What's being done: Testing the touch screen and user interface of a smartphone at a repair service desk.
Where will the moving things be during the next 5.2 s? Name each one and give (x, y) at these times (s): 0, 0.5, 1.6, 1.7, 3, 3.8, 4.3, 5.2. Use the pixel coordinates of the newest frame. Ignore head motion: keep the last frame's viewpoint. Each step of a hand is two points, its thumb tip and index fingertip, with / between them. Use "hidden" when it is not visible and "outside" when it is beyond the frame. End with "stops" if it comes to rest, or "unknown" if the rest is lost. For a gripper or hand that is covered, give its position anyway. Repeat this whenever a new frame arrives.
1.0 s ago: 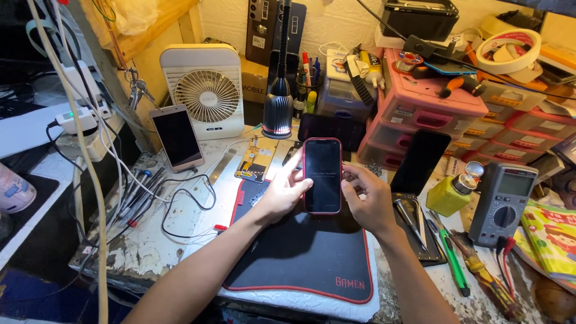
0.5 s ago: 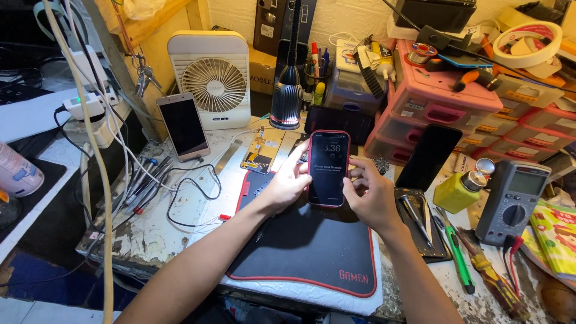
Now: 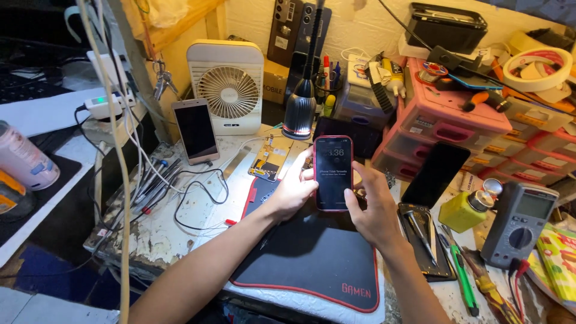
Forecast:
right hand: (346, 194)/(352, 169) (337, 195)/(336, 169) (338, 198)/(334, 170) (337, 199)/(333, 171) (335, 201)/(327, 185) (330, 210)/(320, 188) (332, 212)/(322, 188) (366, 182)/(369, 194)

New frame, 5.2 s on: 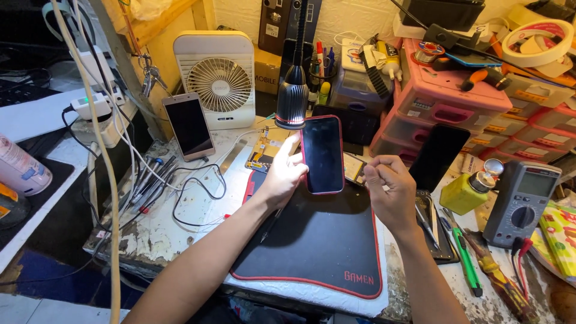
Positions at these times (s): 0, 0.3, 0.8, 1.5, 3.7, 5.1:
smartphone in red case: (322, 155) (337, 165) (338, 168) (333, 158) hidden hidden
slim black and silver pen: (269, 229) (269, 229) (269, 229) (269, 229) (269, 229) (312, 239)
left hand: (316, 166)/(309, 130) (327, 178)/(324, 138) (327, 180)/(327, 140) (314, 157)/(316, 132) (293, 140)/(299, 140) (283, 156)/(273, 169)
right hand: (362, 169)/(367, 181) (337, 175)/(355, 159) (378, 159)/(366, 164) (338, 182)/(337, 173) (448, 40)/(435, 84) (307, 235)/(310, 238)

